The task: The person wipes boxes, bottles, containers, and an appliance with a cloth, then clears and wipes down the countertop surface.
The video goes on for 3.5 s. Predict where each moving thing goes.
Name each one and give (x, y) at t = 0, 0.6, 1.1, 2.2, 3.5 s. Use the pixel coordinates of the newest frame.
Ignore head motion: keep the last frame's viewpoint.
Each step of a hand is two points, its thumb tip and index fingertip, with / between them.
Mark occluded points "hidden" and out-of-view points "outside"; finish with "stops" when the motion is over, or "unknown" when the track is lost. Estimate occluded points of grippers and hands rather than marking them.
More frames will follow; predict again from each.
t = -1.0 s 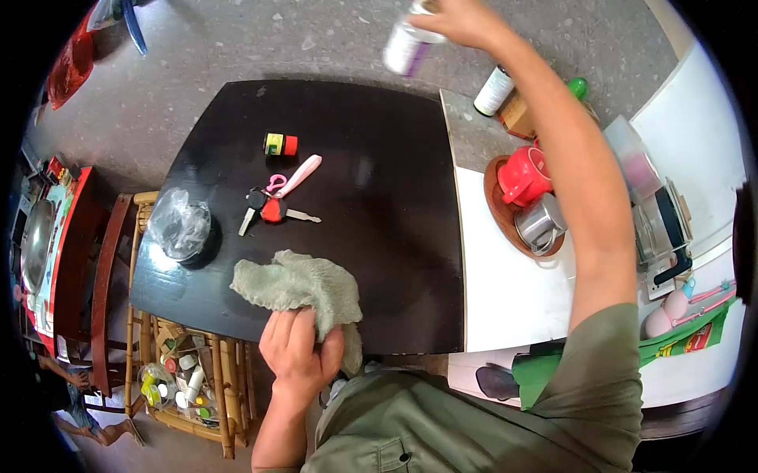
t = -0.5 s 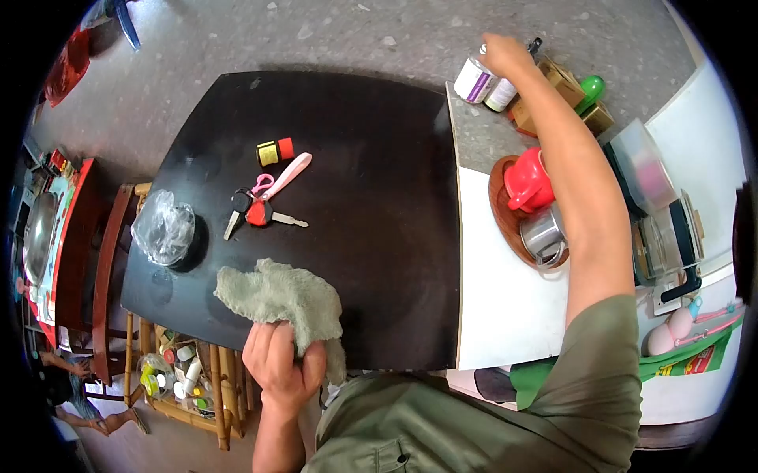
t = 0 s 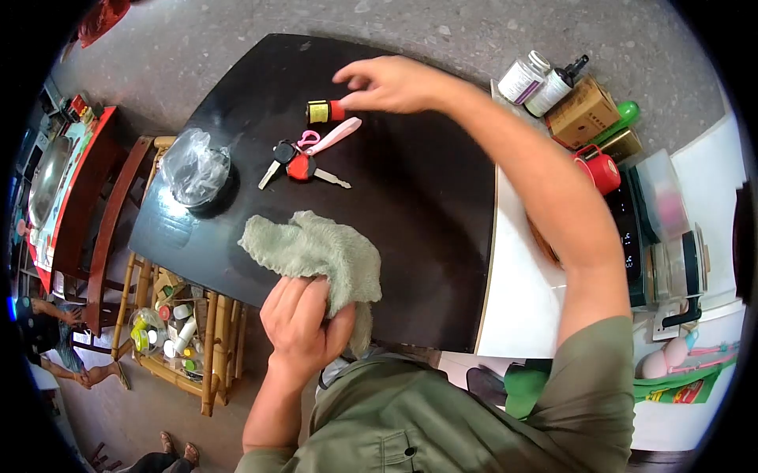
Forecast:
small red-capped bottle with yellow label: (324, 111) (512, 97) (530, 158) (530, 158) hidden
bunch of keys with pink strap: (302, 160) (302, 160) (302, 160) (475, 240) hidden
gray-green cloth: (320, 257) (324, 260) (324, 259) (370, 280) (586, 252)
left hand: (340, 297)/(330, 284) (345, 299)/(333, 288) (343, 297)/(333, 286) (336, 313)/(338, 289) (388, 399)/(396, 380)
right hand: (347, 107)/(343, 82) (502, 102)/(506, 83) (516, 144)/(516, 119) (483, 262)/(489, 228) (558, 295)/(563, 248)

